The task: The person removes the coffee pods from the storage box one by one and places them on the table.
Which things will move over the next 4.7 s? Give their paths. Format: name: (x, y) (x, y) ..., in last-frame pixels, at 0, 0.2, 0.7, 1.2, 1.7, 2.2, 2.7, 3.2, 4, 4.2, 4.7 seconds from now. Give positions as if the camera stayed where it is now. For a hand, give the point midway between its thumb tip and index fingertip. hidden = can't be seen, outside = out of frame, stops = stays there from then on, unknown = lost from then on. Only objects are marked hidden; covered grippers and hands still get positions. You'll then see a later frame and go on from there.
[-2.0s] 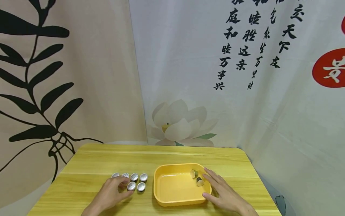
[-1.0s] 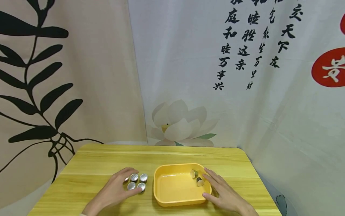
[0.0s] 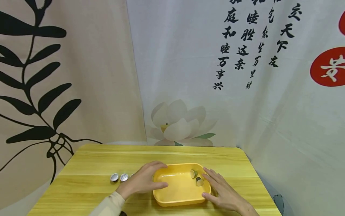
small coffee pod: (194, 174) (194, 174) (194, 174) (194, 174) (194, 174) (194, 174) (192, 178) (191, 180) (190, 176) (189, 176) (183, 174)
left hand: (165, 175) (171, 175) (182, 173) (188, 172) (191, 173) (194, 177) (190, 181) (187, 182) (189, 179) (188, 179) (184, 176)

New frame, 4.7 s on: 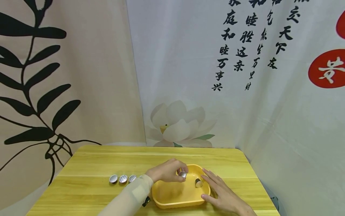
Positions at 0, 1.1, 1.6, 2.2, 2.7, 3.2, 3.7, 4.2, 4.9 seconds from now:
small coffee pod: (182, 175) (155, 174) (138, 176) (122, 179) (117, 184) (119, 187) stops
left hand: (183, 177) (155, 175) (139, 177) (124, 179) (119, 185) (120, 189) (120, 191) (120, 190) (117, 188)

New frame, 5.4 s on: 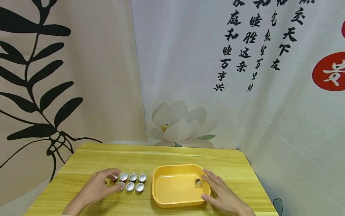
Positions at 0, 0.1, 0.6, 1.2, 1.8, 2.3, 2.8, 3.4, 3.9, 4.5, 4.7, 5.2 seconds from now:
small coffee pod: (198, 183) (198, 183) (198, 183) (198, 183) (198, 183) (198, 183) (198, 183) (198, 183) (199, 182) (197, 182) (195, 181) (193, 176)
left hand: (121, 179) (123, 178) (136, 174) (154, 171) (174, 174) (185, 175) (191, 177) (196, 180) (197, 183) (194, 184) (193, 183) (193, 178)

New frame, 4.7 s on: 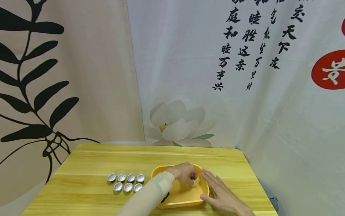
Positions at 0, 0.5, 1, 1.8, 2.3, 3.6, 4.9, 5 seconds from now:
small coffee pod: (194, 181) (192, 176) (187, 174) (166, 169) (154, 167) (114, 176) (107, 186) (107, 186)
left hand: (192, 182) (192, 178) (186, 175) (166, 170) (154, 170) (116, 176) (107, 186) (107, 186)

